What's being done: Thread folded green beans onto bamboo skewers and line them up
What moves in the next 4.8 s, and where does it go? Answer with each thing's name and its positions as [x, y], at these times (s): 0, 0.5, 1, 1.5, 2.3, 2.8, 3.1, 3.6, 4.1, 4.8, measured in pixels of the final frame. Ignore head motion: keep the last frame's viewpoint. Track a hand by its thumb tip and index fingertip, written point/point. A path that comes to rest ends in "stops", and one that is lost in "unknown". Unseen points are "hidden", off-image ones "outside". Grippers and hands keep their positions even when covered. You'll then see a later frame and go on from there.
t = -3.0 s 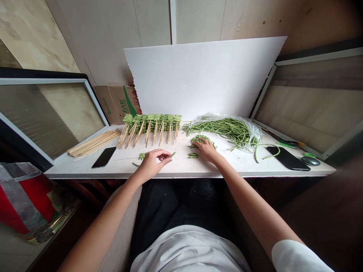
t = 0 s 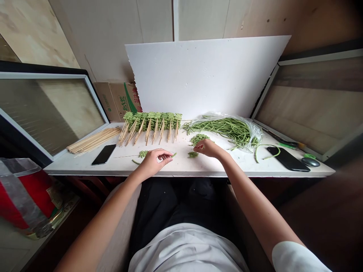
long green bean: [170, 156] [169, 156] [169, 154] [171, 157] [168, 154] [171, 157] [161, 153] [160, 152] [165, 151] [161, 158]
left hand: [173, 159]/[173, 156] [176, 159]/[173, 153] [172, 155]/[172, 154] [174, 157]/[175, 160] [171, 156]/[174, 154] [175, 158]/[174, 162] [168, 153]/[169, 155] [167, 151]/[167, 153] [165, 150]/[170, 150] [171, 156]/[172, 154]
right hand: [194, 151]/[194, 151] [174, 158]/[173, 156] [173, 156]/[175, 154] [173, 155]/[175, 157] [174, 155]/[173, 154] [176, 156]/[174, 158] [185, 146]/[185, 146] [192, 148]/[191, 148] [191, 146]/[192, 149] [178, 153]/[176, 151]

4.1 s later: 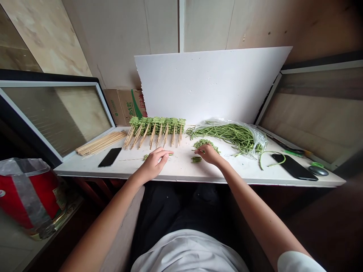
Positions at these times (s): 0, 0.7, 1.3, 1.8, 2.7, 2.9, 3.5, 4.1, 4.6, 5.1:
long green bean: [170, 155] [165, 162] [169, 156] [171, 160] [174, 163] [173, 161] [174, 159] [169, 159] [167, 157] [172, 156]
left hand: [169, 155]/[174, 154] [175, 160]/[176, 158] [172, 157]/[175, 155] [176, 161]/[179, 162] [176, 162]/[173, 170] [175, 159]/[175, 165] [175, 159]/[176, 165] [172, 155]/[170, 165] [169, 154]/[171, 160] [172, 159]/[178, 154]
right hand: [194, 151]/[195, 154] [182, 157]/[180, 156] [178, 159]/[179, 155] [178, 157]/[181, 158] [180, 167]/[181, 163] [178, 165]/[179, 162] [176, 162]/[178, 159] [187, 153]/[188, 154] [194, 155]/[194, 156] [193, 147]/[193, 149]

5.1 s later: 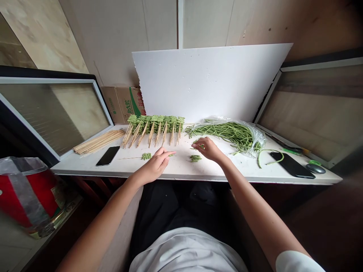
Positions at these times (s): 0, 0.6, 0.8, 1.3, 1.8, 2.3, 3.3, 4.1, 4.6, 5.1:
left hand: [170, 158]/[177, 153] [174, 160]/[176, 149] [172, 157]/[174, 155] [175, 160]/[177, 161] [174, 157]/[171, 166] [170, 154]/[171, 160] [169, 156]/[175, 148] [166, 154]/[170, 142] [172, 155]/[172, 143] [173, 156]/[174, 153]
right hand: [192, 145]/[192, 148] [177, 159]/[176, 157] [182, 153]/[181, 152] [176, 158]/[178, 157] [184, 156]/[186, 156] [194, 152]/[193, 152] unknown

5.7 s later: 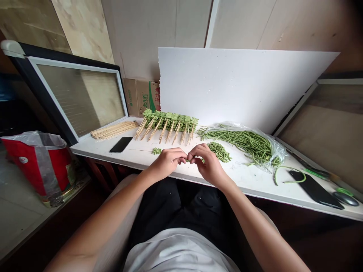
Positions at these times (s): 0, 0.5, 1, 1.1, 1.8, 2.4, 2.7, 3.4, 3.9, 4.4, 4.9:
long green bean: [186, 159] [177, 154] [180, 156] [181, 156] [185, 157] [184, 157] [185, 156] [185, 162] [178, 152] [184, 151] [186, 153]
left hand: [180, 157]/[188, 163] [184, 153]/[183, 154] [184, 157]/[187, 156] [185, 158]/[188, 156] [186, 159]/[188, 154] [187, 159]/[189, 153] [188, 159]/[189, 156] [187, 160]/[187, 165] [181, 147]/[178, 149] [184, 150]/[182, 148] [188, 154]/[187, 153]
right hand: [195, 158]/[188, 163] [203, 153]/[204, 153] [202, 158]/[206, 157] [201, 155]/[204, 156] [194, 157]/[193, 158] [189, 160]/[190, 157] [190, 159]/[191, 157] [188, 162]/[190, 165] [202, 154]/[202, 155] [193, 155]/[193, 150] [191, 153]/[191, 154]

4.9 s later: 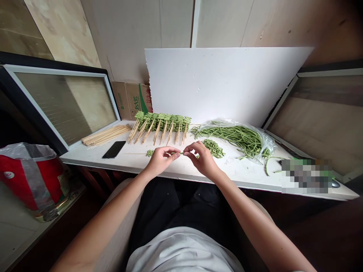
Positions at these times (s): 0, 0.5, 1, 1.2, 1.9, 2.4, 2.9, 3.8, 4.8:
bamboo skewer with green bean pieces: [147, 153] [147, 153] [147, 153] [147, 153] [147, 153] [147, 153] [147, 153] [147, 154] [160, 148]
long green bean: [179, 153] [178, 157] [179, 161] [179, 164] [170, 156] [163, 148] [180, 155] hidden hidden
left hand: [181, 154]/[180, 152] [180, 157]/[180, 158] [176, 159]/[180, 166] [175, 162]/[180, 170] [173, 148]/[173, 151] [165, 144]/[163, 144] [181, 154]/[181, 153] [137, 153]/[138, 156] [148, 149]/[149, 151]
right hand: [184, 152]/[184, 153] [187, 156]/[182, 159] [189, 159]/[181, 163] [188, 161]/[182, 166] [216, 145]/[216, 146] [216, 144]/[216, 146] [179, 156]/[179, 156] [210, 163]/[212, 158] [222, 149]/[226, 149]

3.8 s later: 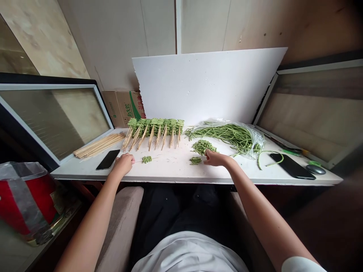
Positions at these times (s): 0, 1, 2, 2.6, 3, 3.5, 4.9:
bamboo skewer with green bean pieces: [143, 160] [155, 154] [158, 141] [178, 143] stops
short green bean piece: hidden hidden [210, 143] [202, 136] [199, 134] [199, 135] [198, 137]
left hand: [132, 161]/[133, 163] [143, 156]/[144, 157] [154, 146]/[155, 147] [162, 149]/[166, 149] stops
right hand: [205, 163]/[207, 158] [215, 148]/[220, 147] [208, 135]/[206, 137] [207, 131]/[205, 133] [205, 131]/[202, 132] [204, 132]/[200, 133] [202, 136]/[201, 135]

